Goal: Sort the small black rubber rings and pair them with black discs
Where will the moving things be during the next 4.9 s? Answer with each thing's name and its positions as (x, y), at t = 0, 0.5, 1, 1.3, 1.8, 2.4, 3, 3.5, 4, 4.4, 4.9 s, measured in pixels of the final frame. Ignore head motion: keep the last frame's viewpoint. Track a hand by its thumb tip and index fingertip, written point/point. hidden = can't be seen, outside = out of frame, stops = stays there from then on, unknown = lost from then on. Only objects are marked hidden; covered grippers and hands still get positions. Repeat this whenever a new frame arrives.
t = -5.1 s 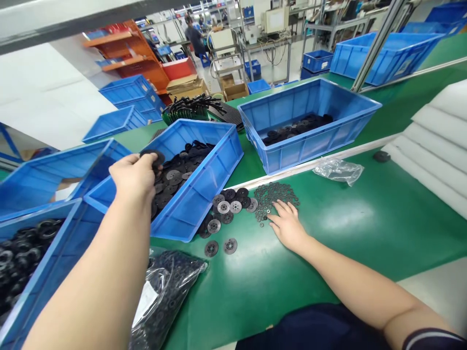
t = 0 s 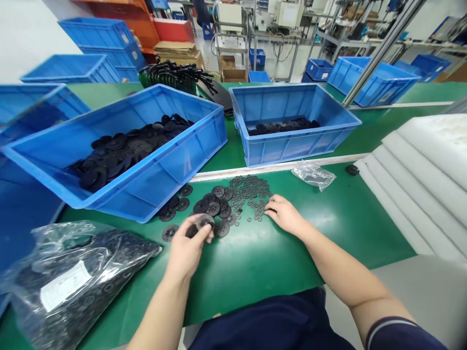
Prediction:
black plastic disc: (201, 227) (258, 232) (263, 237) (253, 234) (189, 226) hidden hidden hidden hidden hidden hidden
black plastic disc: hidden hidden hidden hidden hidden (215, 216) (259, 234) hidden hidden hidden hidden
black plastic disc: hidden hidden hidden hidden hidden hidden hidden (215, 204) (254, 226) (259, 234) (259, 233)
left hand: (212, 225)/(205, 218) (258, 228)/(252, 230) (270, 232)/(264, 235) (259, 230)/(250, 232) (200, 220)/(196, 215) (216, 212)/(215, 219) (262, 230)/(257, 233) (213, 206)/(207, 205) (256, 223)/(253, 218) (268, 227)/(265, 225) (268, 232)/(263, 227)
right hand: (266, 211)/(264, 213) (270, 216)/(267, 215) (267, 234)/(264, 238) (274, 226)/(269, 221) (274, 209)/(271, 209) (273, 217)/(271, 216) (266, 234)/(262, 234) (276, 202)/(274, 202) (268, 226)/(262, 223) (266, 231)/(263, 235) (269, 235)/(264, 239)

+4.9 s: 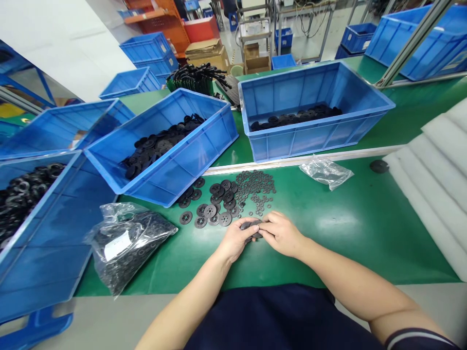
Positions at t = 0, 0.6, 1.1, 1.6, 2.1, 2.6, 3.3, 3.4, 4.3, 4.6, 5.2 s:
black plastic disc: (252, 227) (252, 231) (242, 227) (223, 219) hidden hidden hidden hidden hidden hidden hidden
black plastic disc: hidden hidden hidden hidden (216, 192) (241, 212) (254, 225) (254, 223) hidden hidden hidden
left hand: (260, 228)/(259, 223) (256, 227)/(253, 225) (247, 225)/(242, 220) (228, 216)/(226, 210) (219, 189)/(211, 190) (245, 209)/(242, 205) (259, 218)/(261, 227) (259, 219)/(260, 227) (231, 198)/(230, 190) (231, 203)/(225, 196) (230, 194)/(226, 186)
right hand: (261, 231)/(257, 234) (266, 224)/(262, 222) (271, 213)/(268, 211) (270, 207)/(270, 204) (269, 207)/(268, 206) (261, 217)/(257, 214) (260, 223)/(260, 228) (260, 225)/(260, 229) (272, 202)/(272, 202) (272, 203)/(272, 202) (263, 210)/(262, 209)

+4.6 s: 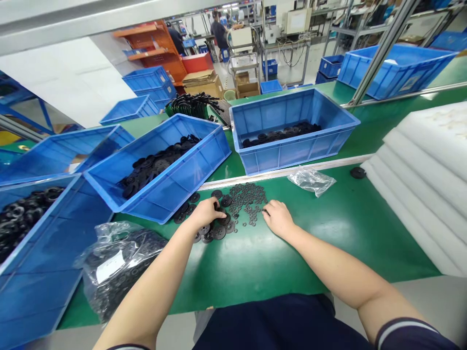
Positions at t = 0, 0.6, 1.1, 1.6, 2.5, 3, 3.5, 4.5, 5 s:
black plastic disc: hidden hidden (215, 205) (245, 221) (226, 214) hidden hidden hidden hidden
black plastic disc: hidden hidden hidden hidden hidden (226, 218) (224, 218) (250, 222) (245, 225)
left hand: (225, 216)/(219, 209) (223, 206)/(219, 199) (219, 207)/(215, 200) (242, 217)/(240, 219) (228, 206)/(223, 209) (182, 169)/(163, 159) (230, 218)/(222, 215) (254, 225)/(253, 221) (247, 225)/(243, 222)
right hand: (264, 212)/(264, 212) (255, 220)/(254, 219) (257, 217)/(256, 217) (253, 223)/(251, 220) (260, 216)/(257, 211) (265, 209)/(264, 202) (267, 203)/(265, 203) (254, 224)/(254, 225) (254, 222)/(258, 223)

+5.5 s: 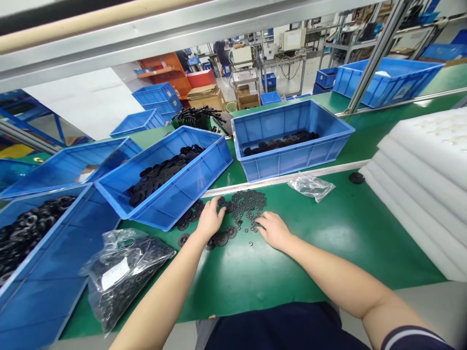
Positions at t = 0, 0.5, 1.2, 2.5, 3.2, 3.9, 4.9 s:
black plastic disc: hidden (215, 213) (248, 237) (245, 246) hidden hidden hidden
black plastic disc: hidden hidden (229, 232) (229, 232) (228, 231) (236, 242) (224, 232)
left hand: (224, 208)/(221, 200) (218, 209)/(221, 211) (250, 233)/(247, 237) (245, 236)/(251, 245) (228, 231)/(225, 226) (243, 239)/(242, 235) (227, 225)/(229, 223)
right hand: (258, 227)/(256, 224) (258, 228)/(258, 228) (253, 236)/(249, 236) (249, 243)/(246, 242) (256, 234)/(253, 232) (253, 234)/(255, 233) (255, 231)/(252, 227)

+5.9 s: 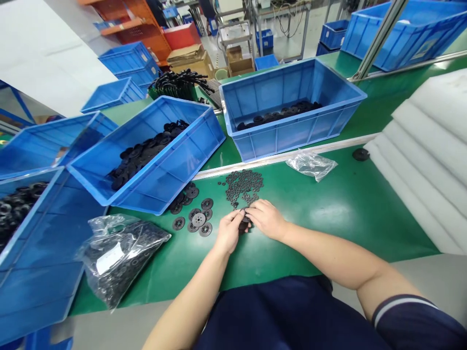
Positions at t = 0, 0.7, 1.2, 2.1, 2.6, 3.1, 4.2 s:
black plastic disc: (244, 221) (207, 197) hidden hidden hidden hidden hidden
black plastic disc: hidden hidden hidden (197, 219) (197, 219) (197, 219) (196, 209)
left hand: (246, 212)/(250, 215) (210, 191)/(207, 191) unknown
right hand: (248, 216)/(244, 213) (253, 212)/(249, 205) (253, 212)/(252, 213) (250, 213)/(251, 211) (242, 224)/(242, 219) (253, 213)/(252, 207) (254, 204)/(252, 204)

